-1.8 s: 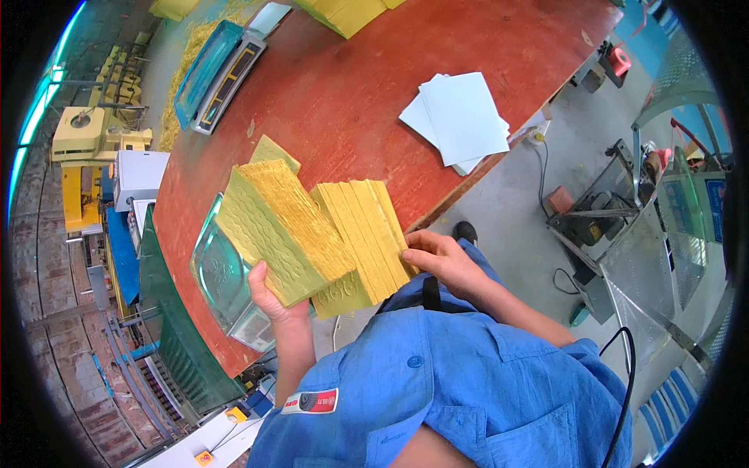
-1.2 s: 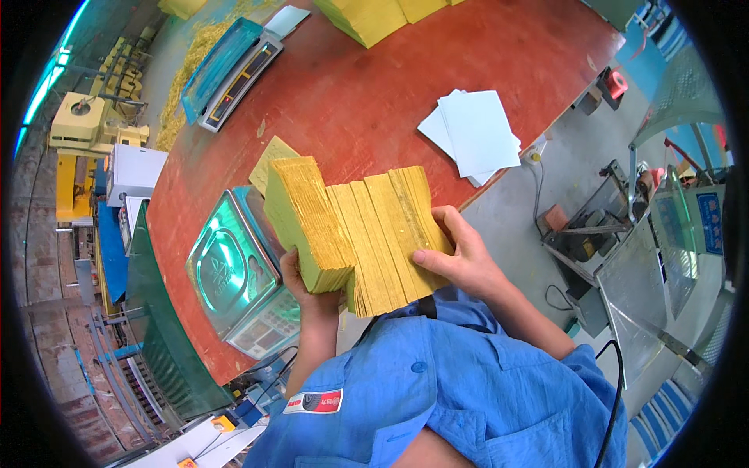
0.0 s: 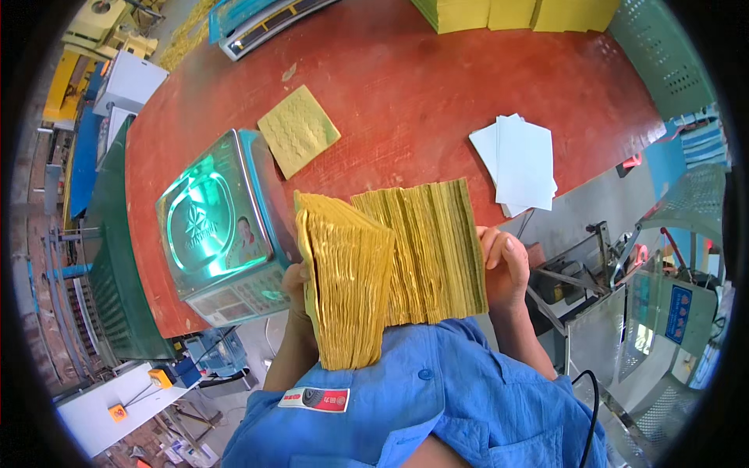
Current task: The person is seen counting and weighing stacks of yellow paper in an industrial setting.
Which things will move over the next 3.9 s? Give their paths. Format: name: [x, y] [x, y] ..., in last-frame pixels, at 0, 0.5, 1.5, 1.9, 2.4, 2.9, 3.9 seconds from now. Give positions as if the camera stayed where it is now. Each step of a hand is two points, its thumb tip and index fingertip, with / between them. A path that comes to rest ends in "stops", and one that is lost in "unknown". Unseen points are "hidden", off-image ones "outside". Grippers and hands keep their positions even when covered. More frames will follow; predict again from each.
stack of embossed yellow paper: [389, 267] [384, 198] [375, 189] [351, 163] [411, 171] [495, 268] [362, 168]
left hand: [306, 267]/[334, 235] [304, 227]/[326, 186] [292, 210]/[325, 171] [290, 196]/[320, 157] [366, 230]/[380, 152] [458, 308]/[464, 244] [284, 147]/[317, 122]
right hand: [507, 241]/[492, 270] [493, 172]/[485, 190] [454, 192]/[451, 163] [433, 185]/[414, 173] [541, 249]/[532, 164] [521, 292]/[515, 235] [426, 129]/[396, 80]

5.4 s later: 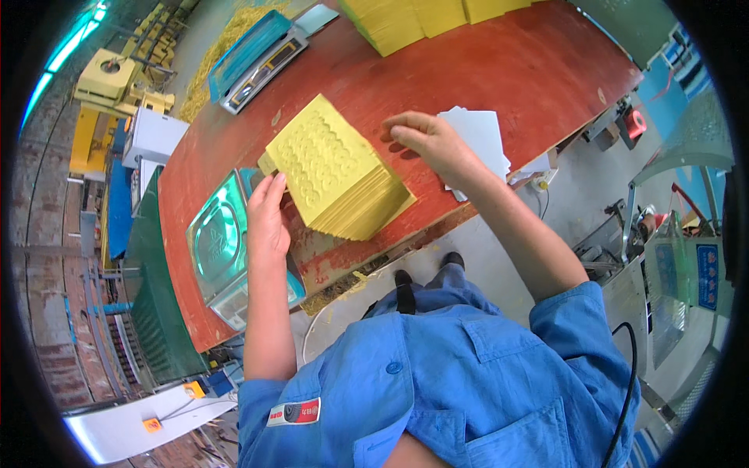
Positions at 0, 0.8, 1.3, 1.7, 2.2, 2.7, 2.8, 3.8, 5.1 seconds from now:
stack of embossed yellow paper: [335, 170] [333, 178] [339, 180] [346, 232] [361, 239] [374, 208] [375, 208] [368, 185] [334, 136]
left hand: [281, 175]/[287, 169] [271, 174]/[288, 167] [287, 168]/[302, 162] [309, 220]/[321, 212] [306, 235]/[325, 222] [328, 240]/[323, 218] [323, 239]/[323, 218] [361, 251]/[317, 210] [306, 159]/[336, 143]
right hand: [392, 134]/[383, 129] [379, 153]/[369, 141] [374, 127]/[363, 122] [404, 198]/[397, 182] [410, 242]/[404, 239] [416, 186]/[427, 183] [417, 183]/[425, 177] [417, 165]/[411, 143] [334, 119]/[334, 97]

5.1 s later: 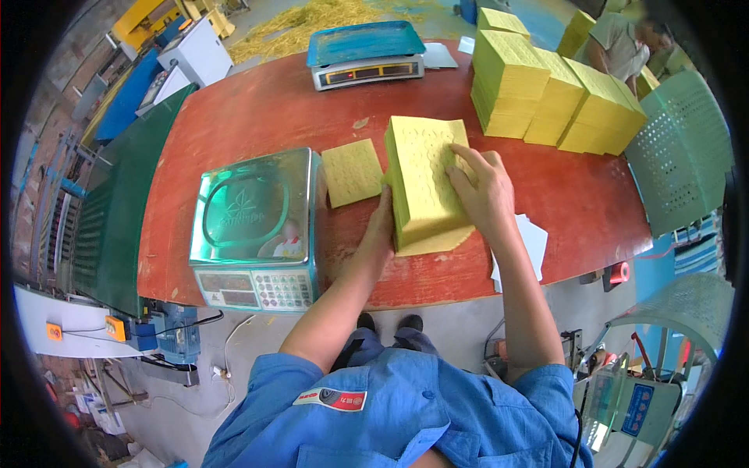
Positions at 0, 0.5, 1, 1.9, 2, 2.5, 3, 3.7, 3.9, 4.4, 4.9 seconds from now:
stack of embossed yellow paper: [428, 181] [390, 185] [394, 193] stops
bunch of white paper sheets: [529, 246] [529, 246] [529, 246] [481, 250] [482, 253] [466, 274] [470, 279] [524, 210] [465, 173] [418, 184] [435, 171]
left hand: [386, 185]/[413, 183] [340, 191]/[354, 178] [359, 183]/[361, 171] [473, 304]/[480, 252] [472, 305]/[480, 254] [460, 313]/[472, 272] [463, 302]/[476, 277] [428, 146]/[426, 115] [376, 126]/[377, 114] [387, 190]/[376, 157] [410, 212]/[401, 163]
right hand: [451, 174]/[457, 153] [415, 178]/[421, 158] [433, 170]/[413, 157] [495, 260]/[509, 237] [499, 253]/[512, 228] [488, 271]/[496, 248] [491, 297]/[483, 299] [545, 240]/[538, 227] [507, 194]/[496, 180] [439, 197]/[451, 183] [464, 188]/[468, 195]

